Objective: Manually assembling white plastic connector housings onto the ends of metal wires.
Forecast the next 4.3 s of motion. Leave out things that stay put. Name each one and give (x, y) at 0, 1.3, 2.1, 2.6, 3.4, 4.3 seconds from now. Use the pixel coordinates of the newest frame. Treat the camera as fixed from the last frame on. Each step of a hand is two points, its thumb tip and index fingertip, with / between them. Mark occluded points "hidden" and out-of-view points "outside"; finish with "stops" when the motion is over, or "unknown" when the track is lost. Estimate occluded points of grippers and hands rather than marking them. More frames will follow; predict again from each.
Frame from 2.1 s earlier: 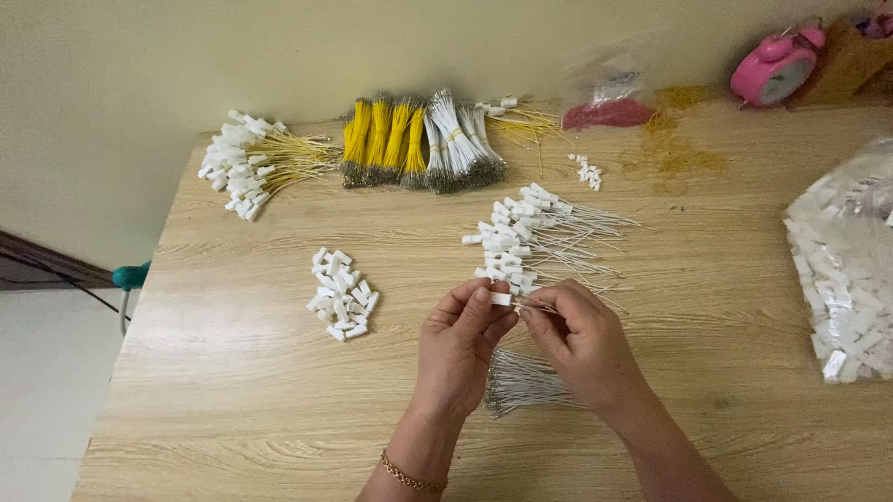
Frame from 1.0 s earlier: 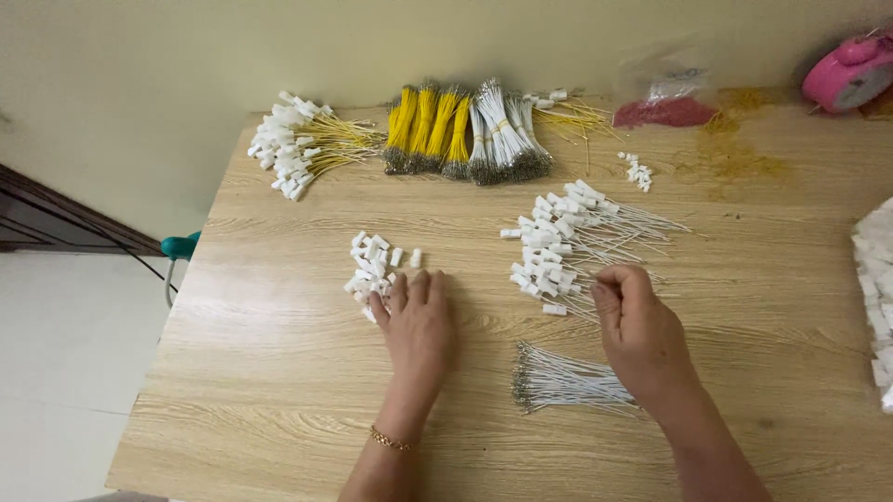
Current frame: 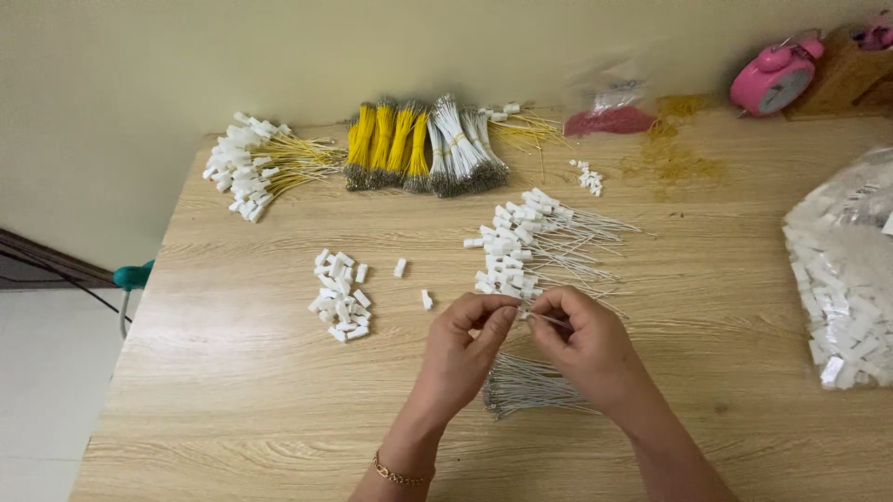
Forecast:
white connector housing: (427, 300) (427, 300) (427, 300) (427, 300) (428, 292) (509, 309)
left hand: (509, 312)/(515, 307) (496, 306)/(501, 294) (498, 308)/(501, 300) (503, 305)/(504, 300) (428, 303)/(417, 296) (493, 309)/(507, 300)
right hand: (533, 323)/(536, 312) (532, 322)/(531, 317) (532, 320)/(535, 313) (525, 319)/(531, 320) (547, 295)/(539, 273) (541, 321)/(542, 311)

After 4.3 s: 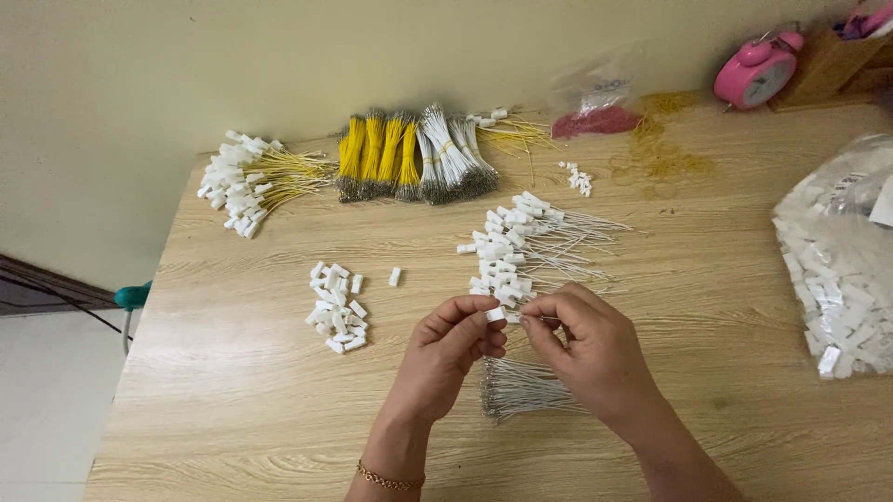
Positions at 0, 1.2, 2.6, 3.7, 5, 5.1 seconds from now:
white connector housing: (395, 278) (395, 278) (399, 279) hidden (492, 316) (491, 315)
left hand: (481, 316)/(494, 306) (487, 319)/(501, 311) (397, 289)/(391, 279) (500, 318)/(508, 310) (497, 323)/(499, 305) (495, 322)/(496, 302)
right hand: (527, 325)/(527, 315) (518, 327)/(526, 322) (498, 375)/(512, 374) (522, 326)/(521, 320) stops

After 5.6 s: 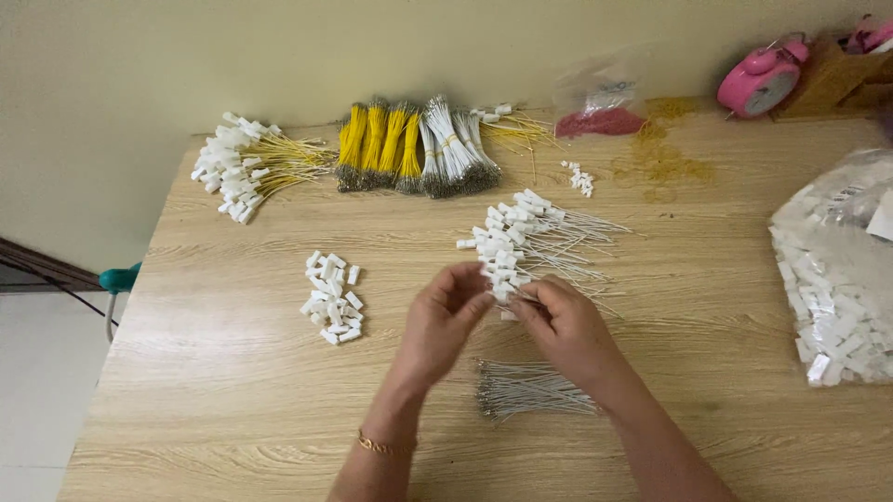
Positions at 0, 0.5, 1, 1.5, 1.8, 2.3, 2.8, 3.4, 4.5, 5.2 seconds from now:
white connector housing: hidden hidden hidden (429, 295) (441, 306) (469, 295) (495, 305) (497, 304) hidden hidden
thin white wire: hidden hidden hidden (558, 299) (548, 307) (539, 318) (533, 317) (534, 317) hidden hidden
left hand: (488, 295)/(488, 272) (366, 291)/(360, 268) (354, 300)/(355, 291) (398, 285)/(408, 270) (441, 309)/(430, 278) (477, 305)/(478, 279) (484, 295)/(481, 290) (487, 300)/(482, 294) (352, 264)/(342, 260) (428, 295)/(423, 283)
right hand: (516, 307)/(516, 300) (536, 288)/(535, 272) (539, 299)/(545, 281) (540, 307)/(536, 297) (528, 313)/(523, 307) (519, 326)/(519, 322) (521, 324)/(528, 313) (521, 322)/(525, 313) (538, 289)/(535, 275) (526, 314)/(516, 299)

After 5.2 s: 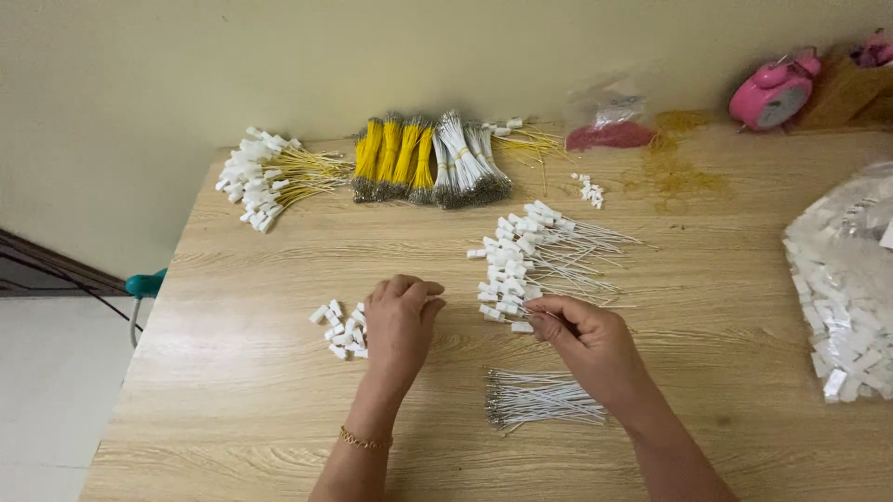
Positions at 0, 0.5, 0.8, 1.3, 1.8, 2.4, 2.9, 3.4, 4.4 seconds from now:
white connector housing: hidden (491, 302) (504, 309) (498, 307) (504, 308) (512, 312) hidden hidden hidden
left hand: (440, 302)/(436, 290) (481, 303)/(484, 288) (495, 313)/(497, 298) (488, 308)/(490, 295) (492, 309)/(495, 296) (502, 312)/(503, 303) (438, 284)/(417, 263) (432, 281)/(431, 278) (505, 327)/(505, 310)
right hand: (538, 322)/(528, 308) (534, 326)/(530, 315) (531, 329)/(534, 317) (535, 329)/(537, 320) (528, 323)/(530, 317) (525, 323)/(531, 316) (549, 295)/(544, 290) (540, 312)/(541, 306) (534, 330)/(536, 321)

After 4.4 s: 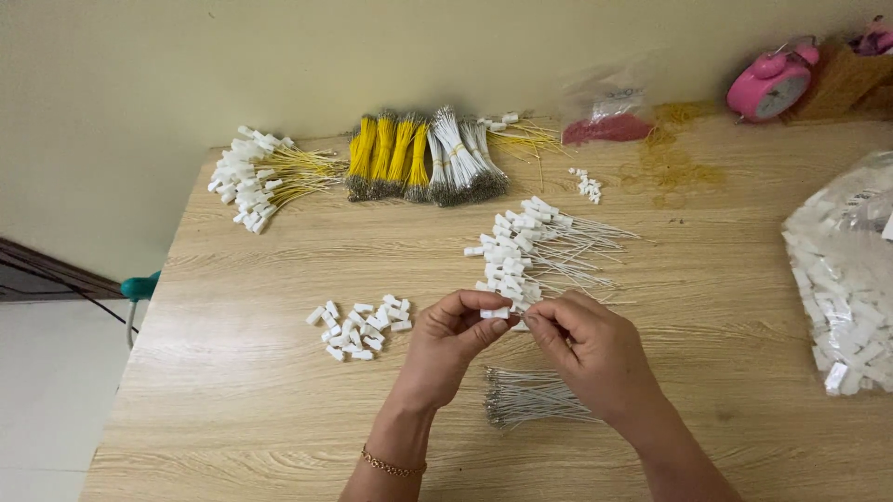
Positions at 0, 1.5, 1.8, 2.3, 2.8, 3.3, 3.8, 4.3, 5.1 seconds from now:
thin white wire: hidden hidden hidden hidden (536, 327) (545, 318) (552, 314) (540, 321) (534, 329)
left hand: (501, 322)/(502, 305) (405, 299)/(403, 297) (414, 300)/(412, 296) (489, 323)/(496, 312) (497, 317)/(500, 319) (497, 314)/(507, 301) (503, 316)/(511, 310) (488, 307)/(495, 296) (495, 311)/(503, 306)
right hand: (530, 324)/(532, 316) (511, 388)/(518, 358) (513, 373)/(526, 378) (536, 323)/(531, 309) (520, 332)/(517, 320) (533, 319)/(532, 318) (534, 321)/(529, 313) (529, 327)/(533, 317) (521, 328)/(528, 327)

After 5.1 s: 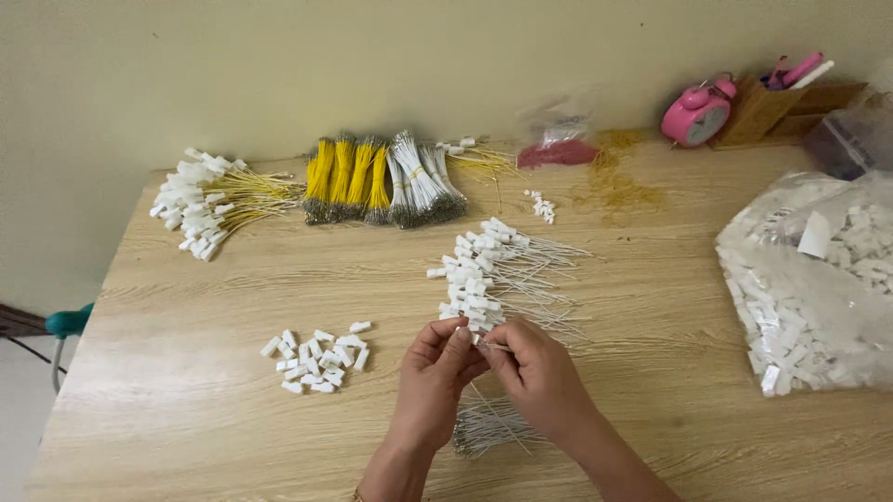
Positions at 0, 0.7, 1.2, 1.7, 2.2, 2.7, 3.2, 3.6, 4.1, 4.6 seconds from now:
white connector housing: (360, 326) (360, 326) (360, 326) (360, 326) (360, 326) (360, 326) (360, 326) (360, 326) (428, 327) (495, 327)
thin white wire: hidden hidden (530, 330) (522, 337) (521, 333) (514, 338) (510, 340) (512, 335) hidden hidden
left hand: (461, 332)/(468, 325) (370, 331)/(356, 315) (390, 313)/(389, 305) (475, 335)/(482, 324) (465, 328)/(468, 319) (461, 328)/(465, 312) (465, 334)/(469, 319) (471, 330)/(477, 318) (398, 321)/(390, 317) (479, 327)/(488, 317)
right hand: (487, 347)/(494, 345) (513, 313)/(510, 293) (508, 333)/(508, 330) (503, 341)/(505, 338) (506, 343)/(502, 339) (503, 346)/(505, 339) (499, 347)/(502, 337) (498, 340)/(502, 335) (520, 316)/(521, 290) (518, 335)/(513, 327)

